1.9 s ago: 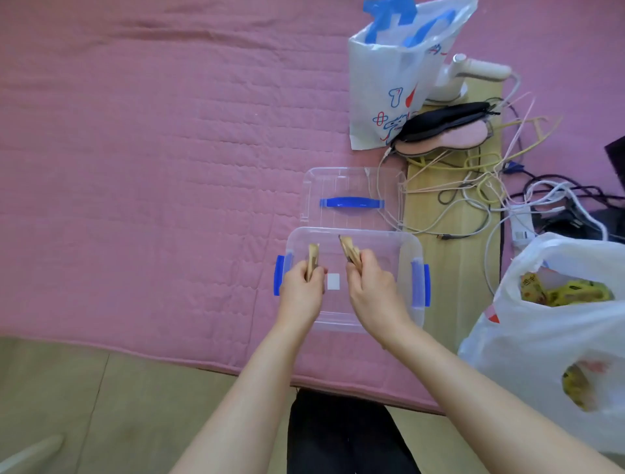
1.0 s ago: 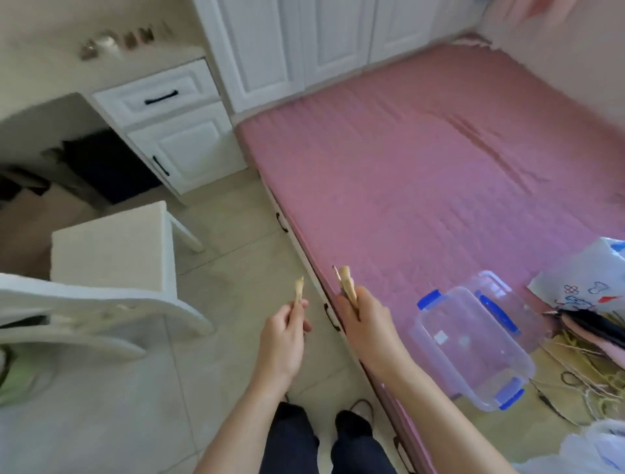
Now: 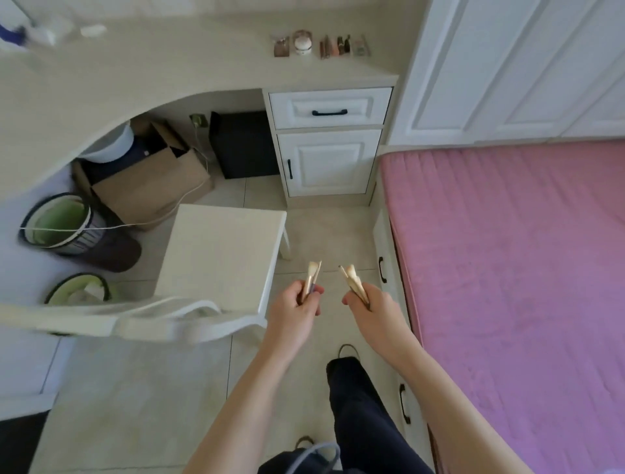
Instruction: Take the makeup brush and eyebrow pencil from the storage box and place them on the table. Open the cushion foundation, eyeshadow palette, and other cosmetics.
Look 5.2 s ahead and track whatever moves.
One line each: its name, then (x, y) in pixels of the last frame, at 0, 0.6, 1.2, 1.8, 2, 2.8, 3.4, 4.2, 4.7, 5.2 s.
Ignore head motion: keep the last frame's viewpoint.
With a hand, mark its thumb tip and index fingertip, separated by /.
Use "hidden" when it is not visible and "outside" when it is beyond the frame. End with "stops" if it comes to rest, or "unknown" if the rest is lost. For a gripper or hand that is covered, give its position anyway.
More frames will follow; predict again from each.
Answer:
bunch of blue-handled makeup brushes: (309, 284) (320, 152) (316, 65) (338, 30) (345, 21) (359, 28) (372, 44) (378, 51) stops
bunch of blue-handled makeup brushes: (359, 291) (373, 144) (354, 59) (363, 18) (370, 5) (384, 22) (386, 39) (382, 48) stops
left hand: (315, 291)/(322, 295) (326, 154)/(332, 151) (319, 63)/(326, 63) (340, 30)/(345, 28) (347, 20)/(351, 19) (362, 19)/(365, 17) (373, 37)/(375, 36) (368, 39)/(370, 44) (359, 23)/(361, 27) (313, 22)/(316, 25)
right hand: (351, 295)/(344, 304) (367, 142)/(370, 155) (348, 56)/(349, 67) (357, 12)/(356, 23) (365, 1)/(366, 8) (377, 12)/(379, 15) (385, 29)/(386, 30) (381, 38)/(385, 39) (380, 33)/(382, 35) (350, 19)/(351, 20)

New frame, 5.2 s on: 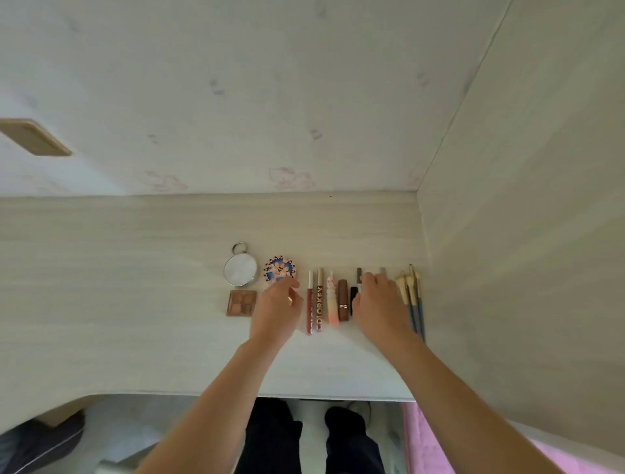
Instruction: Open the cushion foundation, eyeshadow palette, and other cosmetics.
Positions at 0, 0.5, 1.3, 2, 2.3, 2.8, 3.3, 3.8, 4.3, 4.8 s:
round white and silver cushion compact: (240, 270) (240, 270) (239, 267) (177, 243) (93, 233) (7, 255) (4, 261) (57, 267) (25, 331) (11, 352)
left hand: (292, 291)/(300, 284) (225, 277)/(234, 269) (239, 266)/(239, 258) (166, 239)/(173, 235) (78, 218)/(88, 230) outside/(26, 244) (0, 263)/(30, 246) (54, 279)/(71, 251) (34, 338)/(35, 308) (20, 363)/(18, 327)
right hand: (361, 288)/(364, 278) (273, 293)/(279, 282) (227, 283)/(257, 259) (164, 263)/(192, 228) (87, 250)/(114, 224) outside/(29, 255) outside/(11, 242) (51, 275)/(59, 251) (17, 343)/(17, 313) (13, 364)/outside

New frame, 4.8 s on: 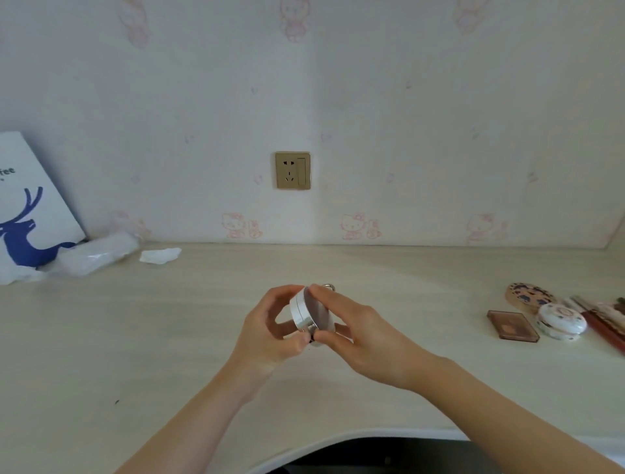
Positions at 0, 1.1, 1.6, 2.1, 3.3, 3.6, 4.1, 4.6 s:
round white and silver cushion compact: (311, 313) (303, 298) (307, 302) (308, 297) (322, 305) (321, 304) (321, 312) (320, 312)
left hand: (313, 334)/(306, 292) (307, 312)/(302, 283) (309, 311)/(306, 284) (300, 300)/(307, 291) (320, 326)/(317, 289) (322, 324)/(322, 283) (326, 326)/(320, 283) (316, 331)/(322, 320)
right hand: (315, 327)/(305, 290) (302, 316)/(298, 273) (312, 309)/(299, 276) (315, 290)/(298, 277) (322, 266)/(309, 265) (323, 265)/(311, 263) (325, 271)/(315, 270) (323, 271)/(313, 273)

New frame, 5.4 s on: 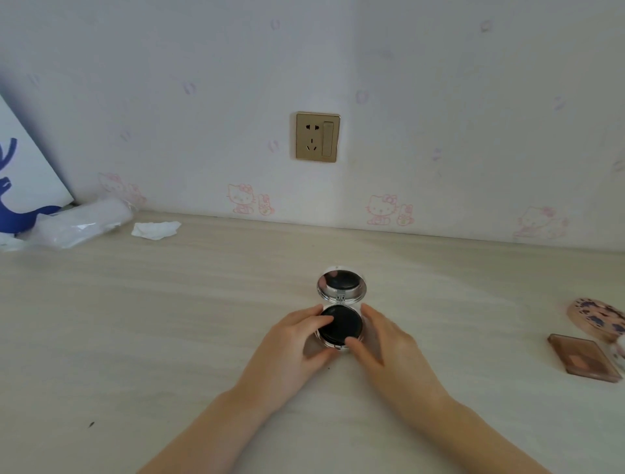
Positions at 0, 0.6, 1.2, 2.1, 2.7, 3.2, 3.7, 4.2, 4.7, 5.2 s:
round white and silver cushion compact: (341, 318) (336, 299) (328, 259) stops
rose-gold compact with blue patterned lid: (598, 319) (598, 319) (598, 319) (598, 319) (598, 319) (594, 314) (586, 295) (491, 266) (380, 290) (372, 306)
left hand: (335, 350)/(333, 313) (334, 326)/(330, 295) (325, 279)/(323, 258) (354, 317)/(365, 293) (535, 327)/(528, 307) (597, 330)/(574, 288) (604, 319)/(567, 270) (500, 271)/(478, 256) (384, 291)/(380, 281) (379, 307)/(376, 284)
right hand: (348, 336)/(354, 301) (337, 321)/(341, 288) (332, 275)/(335, 250) (410, 328)/(410, 289) outside/(624, 320) (605, 307)/outside (601, 290)/(599, 286) (522, 267)/(512, 266) (401, 304)/(391, 295) (375, 318)/(375, 298)

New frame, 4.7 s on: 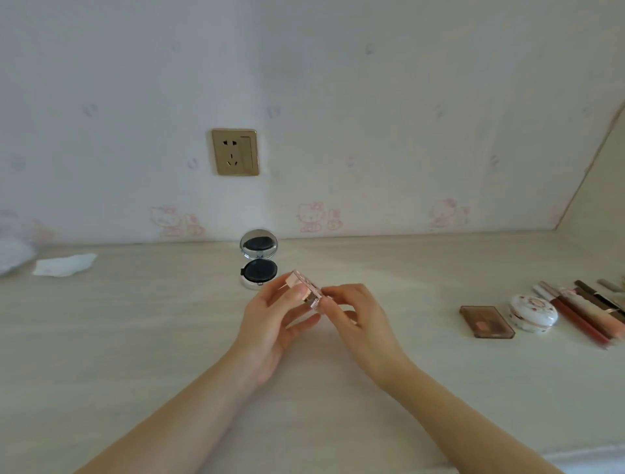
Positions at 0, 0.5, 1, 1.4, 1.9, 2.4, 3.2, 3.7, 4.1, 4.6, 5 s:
rose-gold compact with blue patterned lid: (306, 290) (300, 306) (301, 305) (300, 307) (309, 308) (318, 326) (318, 317) stops
left hand: (308, 290)/(307, 282) (302, 306)/(301, 285) (307, 321)/(299, 283) (300, 322)/(297, 287) (308, 328)/(298, 297) (325, 364)/(303, 291) (318, 346)/(296, 284) (322, 346)/(301, 290) (321, 346)/(300, 291) (321, 344)/(300, 291) (317, 336)/(300, 288)
right hand: (323, 299)/(315, 292) (302, 318)/(301, 299) (306, 324)/(296, 297) (306, 320)/(295, 293) (318, 306)/(306, 294) (326, 297)/(318, 295) (321, 271)/(311, 276) (320, 270)/(312, 274) (327, 283)/(318, 270) (338, 303)/(338, 276) (322, 344)/(320, 310)

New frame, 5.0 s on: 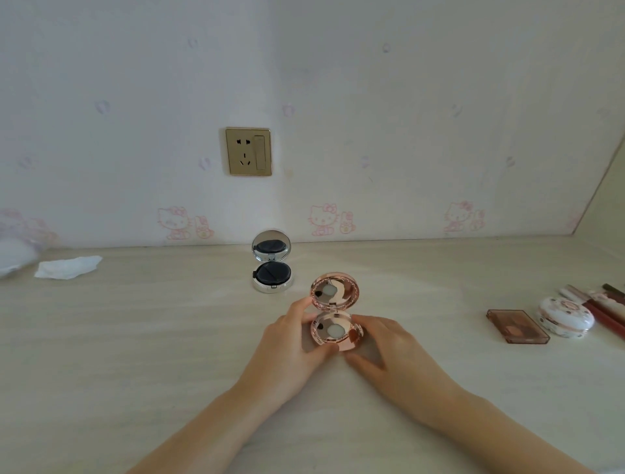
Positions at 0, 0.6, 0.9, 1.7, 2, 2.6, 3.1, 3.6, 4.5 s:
rose-gold compact with blue patterned lid: (336, 320) (326, 278) (319, 269) stops
round white floral cosmetic case: (565, 317) (565, 317) (565, 317) (565, 317) (565, 317) (565, 317) (560, 305) (554, 294) (373, 287)
left hand: (339, 341)/(319, 289) (330, 293)/(322, 266) (318, 288)/(307, 279) (314, 310)/(306, 280) (379, 293)/(371, 276) (546, 326)/(525, 302) (576, 330)/(540, 305) (565, 310)/(539, 280) (384, 289)/(368, 268)
right hand: (345, 349)/(341, 312) (337, 296)/(333, 286) (328, 285)/(326, 267) (349, 288)/(349, 263) (414, 300)/(410, 269) (575, 317)/(566, 290) (566, 311)/(568, 302) (559, 289)/(557, 271) (380, 274)/(372, 277)

